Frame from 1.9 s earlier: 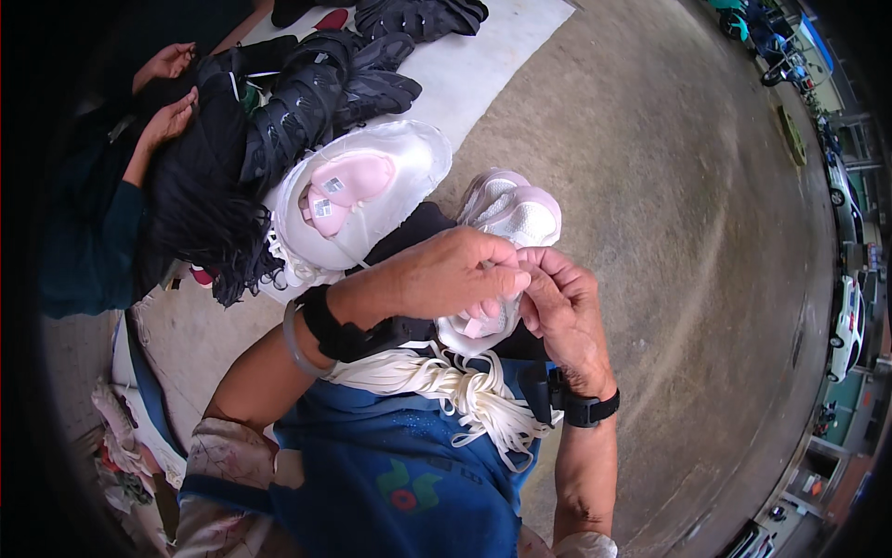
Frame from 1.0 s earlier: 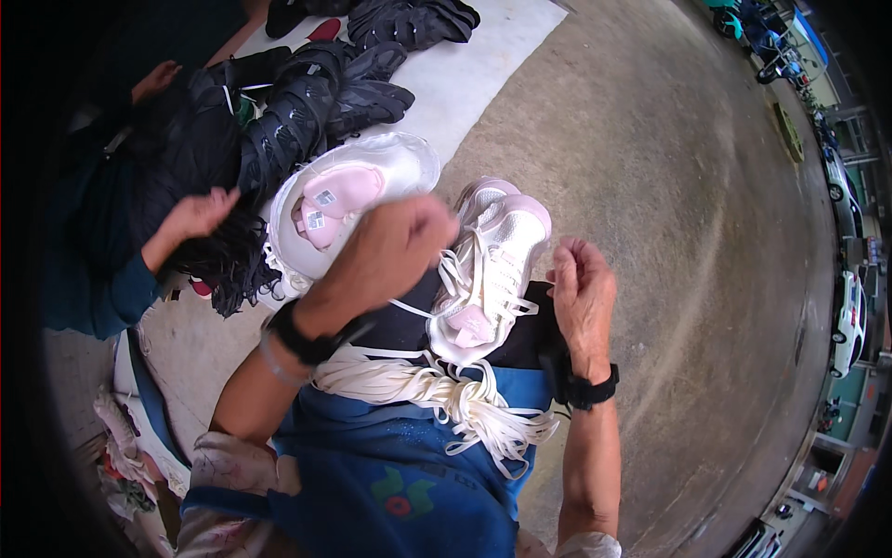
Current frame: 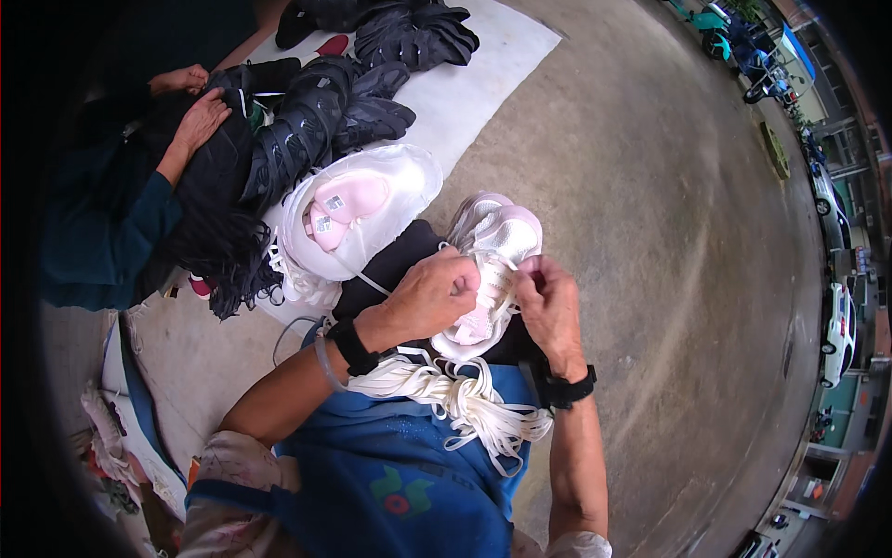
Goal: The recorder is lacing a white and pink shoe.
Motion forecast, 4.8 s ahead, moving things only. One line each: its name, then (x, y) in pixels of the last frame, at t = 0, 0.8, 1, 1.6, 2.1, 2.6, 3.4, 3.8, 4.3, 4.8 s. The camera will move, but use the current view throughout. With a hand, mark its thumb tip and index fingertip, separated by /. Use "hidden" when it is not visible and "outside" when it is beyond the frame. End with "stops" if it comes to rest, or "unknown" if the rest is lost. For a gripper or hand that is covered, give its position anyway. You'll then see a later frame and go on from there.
left hand: (475, 286)/(471, 281) (467, 228)/(468, 219) (443, 321)/(437, 315) (456, 289)/(459, 279) (460, 277)/(461, 271) (455, 281)/(441, 285) (436, 259)/(434, 265) (477, 302)/(463, 290) (488, 269)/(473, 266) (478, 267)/(461, 266)
right hand: (519, 274)/(520, 279) (563, 267)/(560, 261) (539, 297)/(541, 293) (504, 321)/(511, 311) (521, 307)/(532, 303) (503, 319)/(512, 322) (529, 320)/(536, 325) (519, 308)/(526, 309) (516, 326)/(525, 318) (518, 325)/(524, 318)

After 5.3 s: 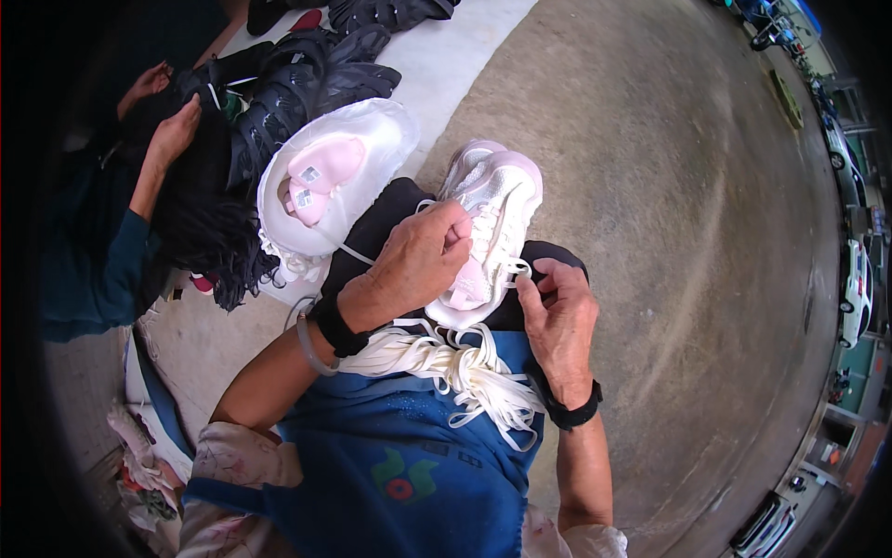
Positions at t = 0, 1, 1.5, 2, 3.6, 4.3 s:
white and pink shoe upper: (489, 240) (494, 240) (487, 237) (494, 240) (320, 223) (294, 219)
white shoelace: (488, 237) (494, 248) (470, 236) (470, 236) hidden hidden
left hand: (469, 242)/(458, 234) (486, 264)/(469, 232) (442, 316)/(437, 313) (466, 345)/(457, 321) (255, 230)/(267, 232) (241, 256)/(242, 278)
right hand: (526, 281)/(537, 270) (540, 291)/(537, 279) (536, 242)/(546, 233) (546, 221)/(548, 215) (506, 245)/(522, 235) (504, 278)/(515, 270)

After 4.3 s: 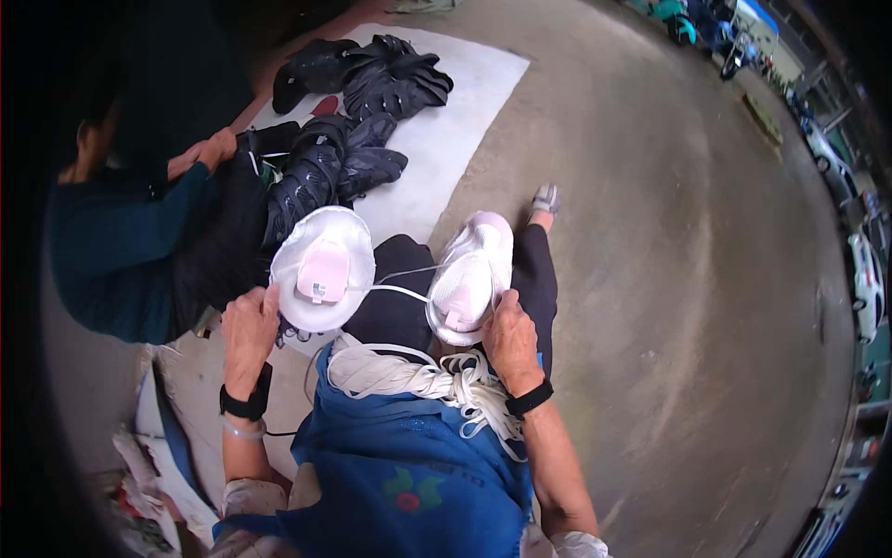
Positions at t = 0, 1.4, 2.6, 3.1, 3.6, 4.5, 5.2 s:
white and pink shoe upper: (323, 269) (361, 238) stops
white shoelace: hidden hidden (524, 405) (620, 415) (690, 406) (473, 327) (429, 321)
left hand: (281, 289)/(278, 310) (443, 312)/(433, 290) (484, 417)/(503, 392) (491, 414)/(500, 402) (508, 407)/(518, 390) (365, 218)/(376, 223) (428, 253)/(442, 265)
right hand: (495, 317)/(503, 309) (491, 333)/(503, 321) (543, 398)/(540, 401) (734, 385)/(728, 383) (793, 382)/(796, 366) (601, 377)/(598, 381) (429, 338)/(422, 356)

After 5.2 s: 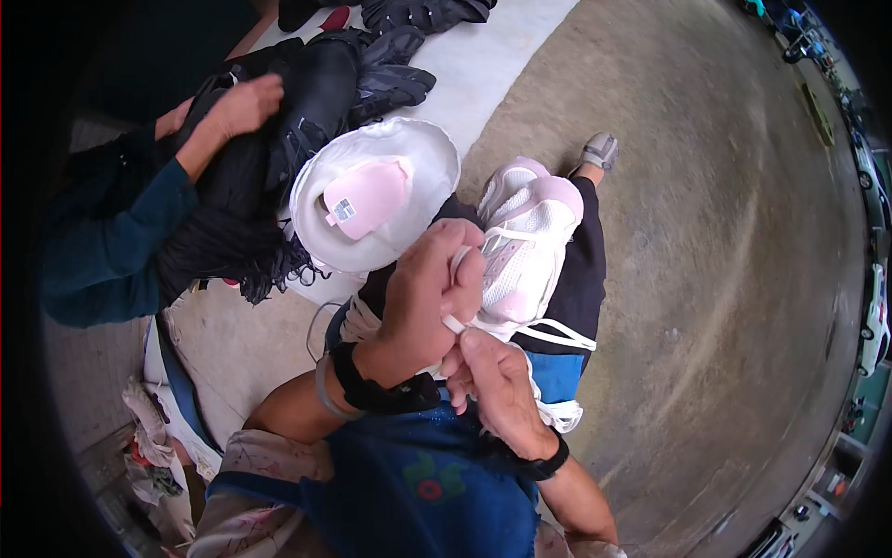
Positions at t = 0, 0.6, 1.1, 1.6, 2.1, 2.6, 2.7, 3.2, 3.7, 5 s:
white shoelace: (457, 325) (464, 333) (473, 313) (542, 308) (540, 313) (538, 309) (537, 310) (535, 309) (536, 309) (471, 302)
left hand: (463, 236)/(480, 251) (440, 244)/(461, 257) (346, 229)/(369, 224) (503, 248)/(503, 250) (518, 251)/(522, 236) (524, 249)/(527, 240) (522, 248)/(525, 242) (530, 242)/(527, 237) (512, 249)/(512, 231) (497, 237)/(499, 230)
right hand: (455, 341)/(443, 359) (480, 337)/(477, 355) (577, 350)/(576, 349) (567, 267)/(560, 262) (556, 264)/(560, 254) (554, 261)/(559, 254) (553, 260)/(557, 254) (556, 255)/(561, 250) (554, 268)/(553, 243) (546, 254)/(546, 242)

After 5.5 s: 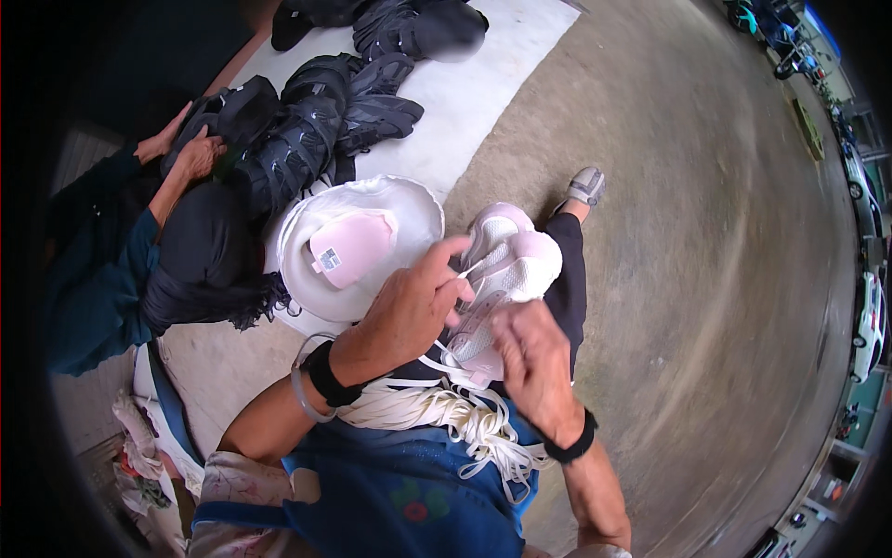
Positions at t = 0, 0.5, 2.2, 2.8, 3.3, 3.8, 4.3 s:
white shoelace: (463, 279) (498, 317) (257, 290) (270, 281) (338, 349) (455, 339) (472, 360)
left hand: (460, 280)/(468, 263) (480, 315)/(493, 314) unknown
right hand: (499, 330)/(501, 318) (503, 327)/(497, 318) (505, 372)/(506, 356) (507, 398)/(510, 388) (552, 339)/(556, 334) (538, 391)/(545, 364) (727, 416)/(714, 390)

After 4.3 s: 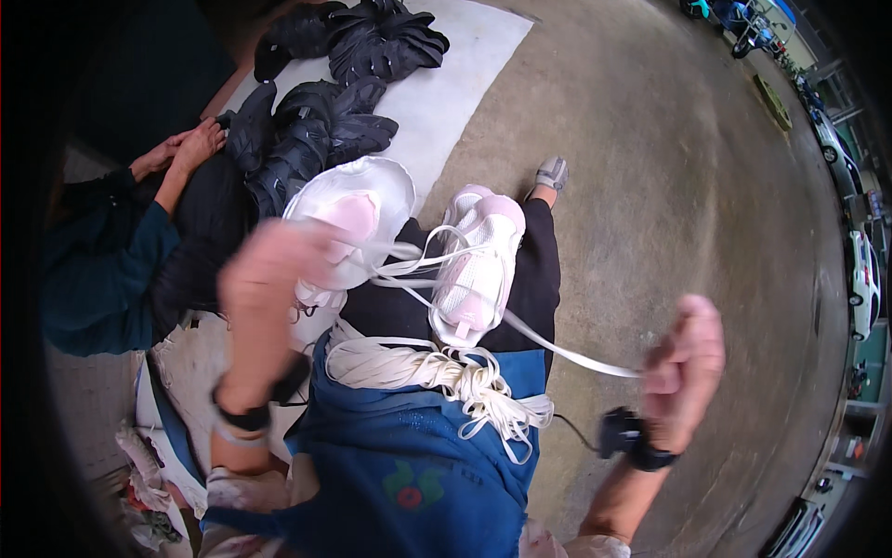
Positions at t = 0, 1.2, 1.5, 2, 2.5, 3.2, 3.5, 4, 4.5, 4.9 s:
white shoelace: (439, 265) (473, 249) (472, 248) (490, 256) (490, 257) (479, 257) (480, 257) stops
left hand: (296, 243)/(327, 243) (465, 255)/(460, 244) (461, 263)/(456, 255) (452, 258)/(469, 249) (448, 253)/(470, 248) (448, 257)/(442, 265) (446, 260)/(442, 264) (452, 249)/(449, 251) (456, 240)/(451, 238) (463, 244)/(458, 242)
right hand: (701, 318)/(681, 300) (490, 270)/(492, 257) (475, 266)/(478, 255) (512, 277)/(513, 261) (513, 280)/(515, 271) (512, 275)/(510, 260) (531, 269)/(528, 256) (513, 279)/(511, 271) (513, 269)/(514, 264) (513, 266)/(515, 266)

